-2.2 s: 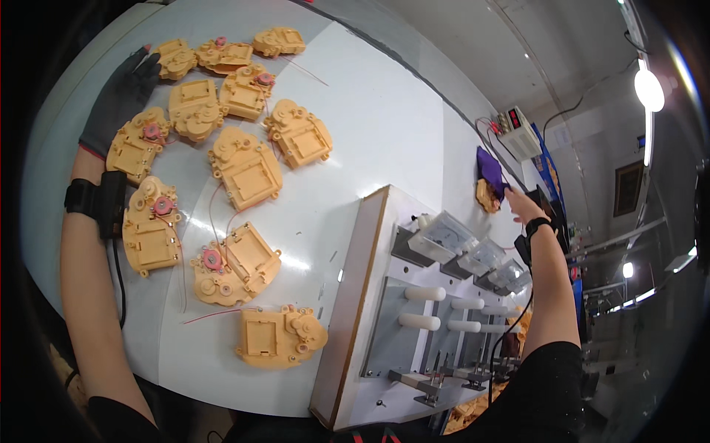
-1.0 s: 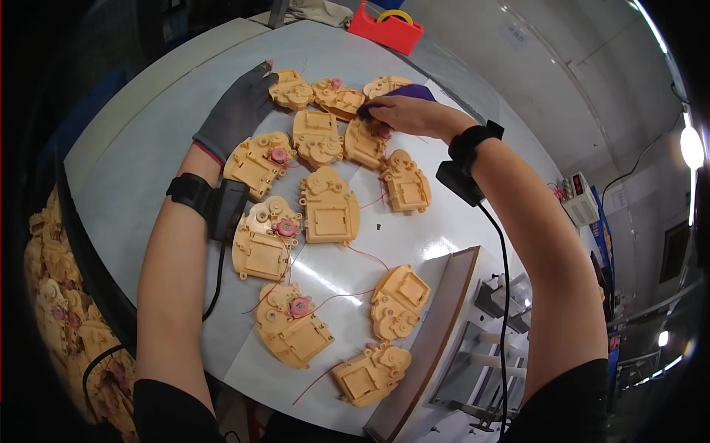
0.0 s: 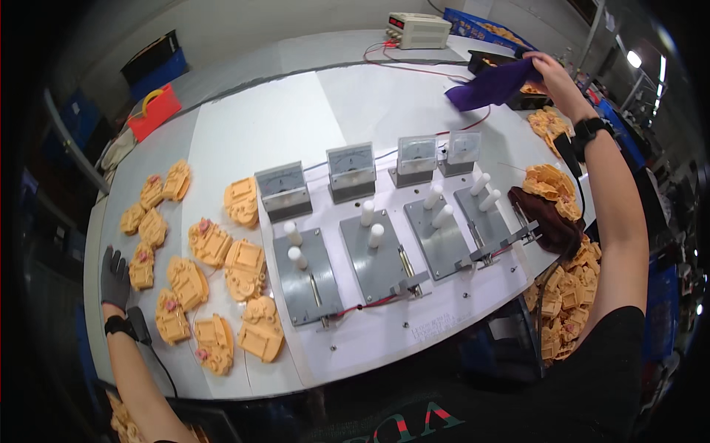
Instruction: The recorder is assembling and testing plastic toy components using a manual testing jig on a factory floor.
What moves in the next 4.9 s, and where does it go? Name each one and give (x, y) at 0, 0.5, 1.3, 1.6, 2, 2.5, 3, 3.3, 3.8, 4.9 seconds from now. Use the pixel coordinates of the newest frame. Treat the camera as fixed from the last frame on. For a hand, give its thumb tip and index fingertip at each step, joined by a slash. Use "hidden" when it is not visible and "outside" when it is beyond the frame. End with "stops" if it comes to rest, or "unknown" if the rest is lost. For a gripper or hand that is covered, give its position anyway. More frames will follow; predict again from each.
purple cloth: (491, 85) (488, 129) stops
yellow plastic toy gearbox: (261, 328) (261, 328) (301, 385) (328, 383) (331, 382) (255, 366) (219, 362) (224, 346) (227, 277) (289, 253)
left hand: (109, 258)/(111, 247) (226, 318)/(206, 280) (355, 390)/(235, 347) (334, 394)/(264, 343) (281, 387)/(286, 351) (221, 395)/(238, 363) (210, 401)/(211, 351) (242, 378)/(202, 349) (233, 305)/(202, 268) (257, 287)/(240, 246)
right hand: (533, 58)/(521, 57) (558, 206)/(547, 197) (405, 394)/(383, 372) (365, 410)/(346, 363) (373, 376)/(338, 356) (389, 334)/(368, 319) (355, 334)/(344, 295) (339, 336)/(326, 298) (341, 361)/(324, 327) (324, 341)/(322, 332)

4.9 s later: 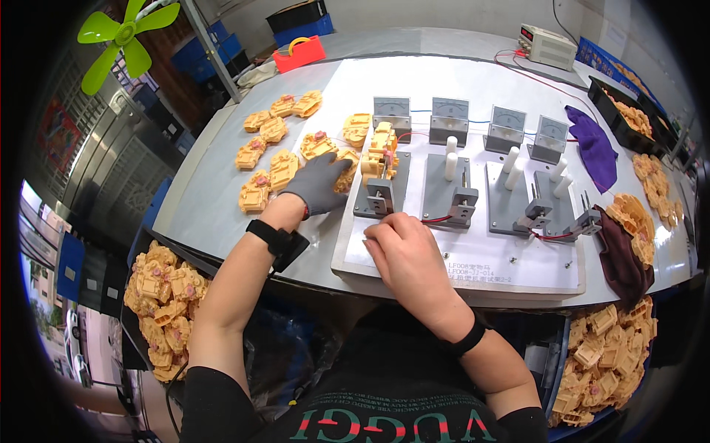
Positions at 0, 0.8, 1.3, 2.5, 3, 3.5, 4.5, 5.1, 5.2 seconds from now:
yellow plastic toy gearbox: (345, 169) (296, 149) (303, 151) (308, 183) (317, 129) (348, 123) (441, 144) (448, 187) (450, 162)
left hand: (343, 197)/(345, 161) (285, 163)/(286, 139) (268, 151)/(312, 122) (282, 154)/(323, 154) (285, 110)/(322, 120) (317, 100)/(347, 113) (448, 129)/(454, 111) (482, 164)/(470, 134) (461, 137)/(451, 102)
right hand: (373, 242)/(375, 232) (373, 248)/(375, 241) (473, 245)/(477, 233) (465, 224)/(483, 186) (460, 224)/(477, 186) (461, 229)/(470, 201) (452, 245)/(461, 221) (459, 237)/(475, 213) (477, 230)/(495, 211)

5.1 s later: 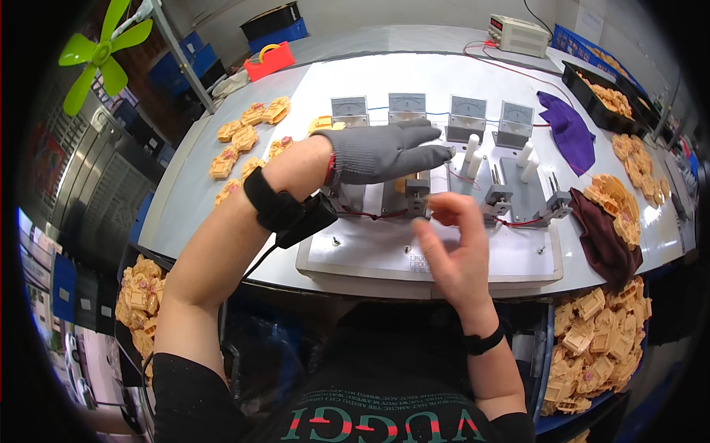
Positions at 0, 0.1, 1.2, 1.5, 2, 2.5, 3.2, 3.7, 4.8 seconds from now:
yellow plastic toy gearbox: (408, 181) (409, 157) stops
yellow plastic toy gearbox: hidden hidden (242, 212) (230, 181) (235, 199) (255, 220) (255, 223) (250, 221) (234, 217)
left hand: (438, 154)/(430, 126) (411, 129)/(405, 96) (243, 221)/(242, 205) (205, 179)/(241, 167) (217, 198)/(244, 181) (262, 227)/(254, 212) (269, 233)/(258, 216) (265, 231)/(255, 215) (221, 228)/(240, 204)
right hand: (418, 230)/(434, 205) (437, 222)/(456, 201) (408, 245)/(406, 238) (411, 248)/(408, 235) (416, 246)/(421, 241) (421, 177)/(436, 161) (426, 248)/(431, 242) (459, 224)/(466, 202) (498, 225)/(517, 177)

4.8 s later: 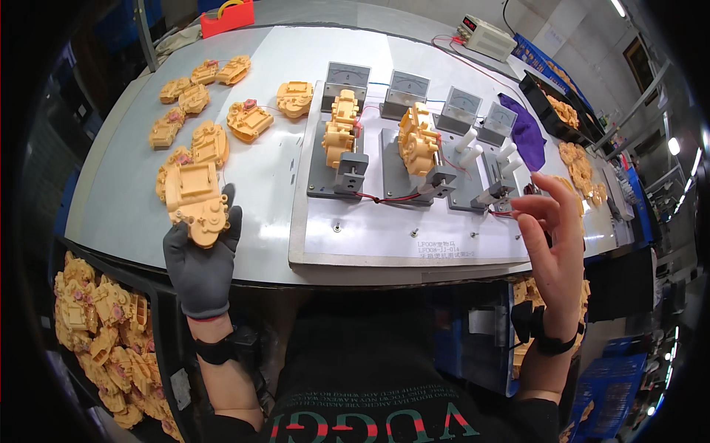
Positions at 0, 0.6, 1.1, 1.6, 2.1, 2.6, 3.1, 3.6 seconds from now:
yellow plastic toy gearbox: (196, 200) (363, 68) (413, 72) (454, 79) (463, 98) (459, 101) (485, 132) (467, 152)
left hand: (174, 217)/(193, 183) (316, 29)/(383, 56) (395, 19)/(424, 68) (474, 66)/(450, 71) (463, 118)/(460, 86) (462, 118)/(455, 88) (478, 147)/(502, 120) (453, 170)/(490, 154)
right hand: (517, 217)/(532, 179) (495, 206)/(507, 184) (486, 206)/(497, 179) (491, 209)/(502, 192) (492, 212)/(504, 194) (494, 212)/(503, 194) (494, 224)/(499, 213) (487, 220)/(495, 206)

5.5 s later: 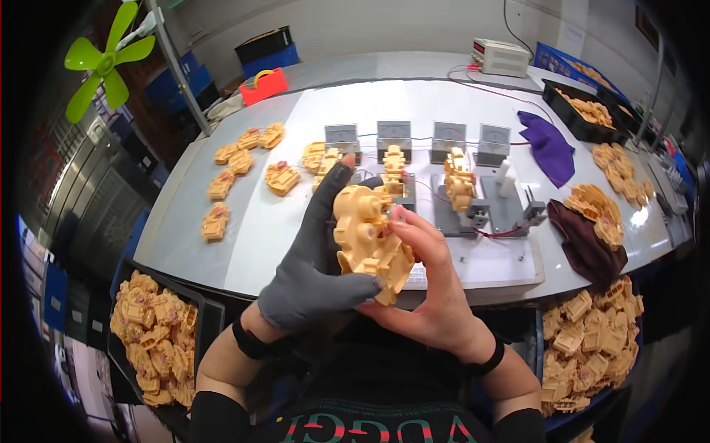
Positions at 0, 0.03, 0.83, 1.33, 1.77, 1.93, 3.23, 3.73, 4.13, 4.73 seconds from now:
yellow plastic toy gearbox: (372, 241) (379, 241) (457, 237) (434, 176) (430, 145) (455, 134) (517, 184) stops
left hand: (379, 285)/(350, 164) (383, 281)/(360, 164) (430, 211)/(436, 213) (388, 144)/(415, 173) (387, 117)/(414, 147) (446, 116)/(440, 124) (426, 231)/(468, 184) (277, 251)/(274, 234) (297, 254)/(296, 239) (302, 252)/(300, 239)
right hand: (367, 313)/(399, 227) (374, 310)/(406, 224) (519, 229)/(469, 232) (544, 216)/(545, 208) (542, 222)/(538, 214) (537, 225)/(534, 219) (555, 222)/(550, 212) (561, 225)/(551, 220) (570, 227)/(561, 221) (351, 412)/(305, 437)

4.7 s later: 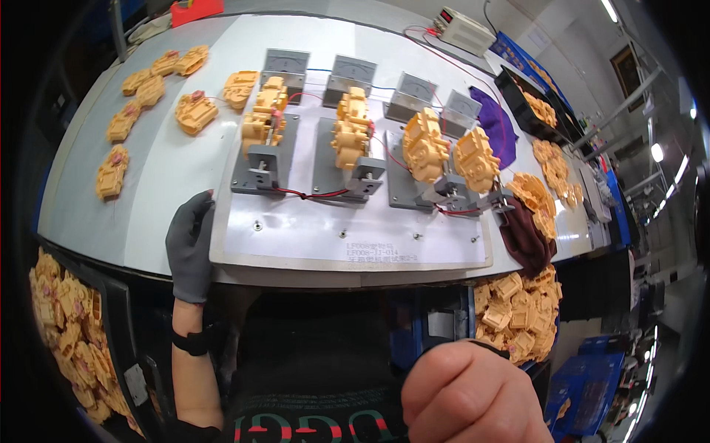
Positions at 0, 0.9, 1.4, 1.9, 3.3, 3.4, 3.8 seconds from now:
left hand: (210, 214)/(207, 195) (217, 217)/(213, 197) (199, 222)/(197, 197) (186, 227)/(181, 200) (203, 225)/(199, 198) stops

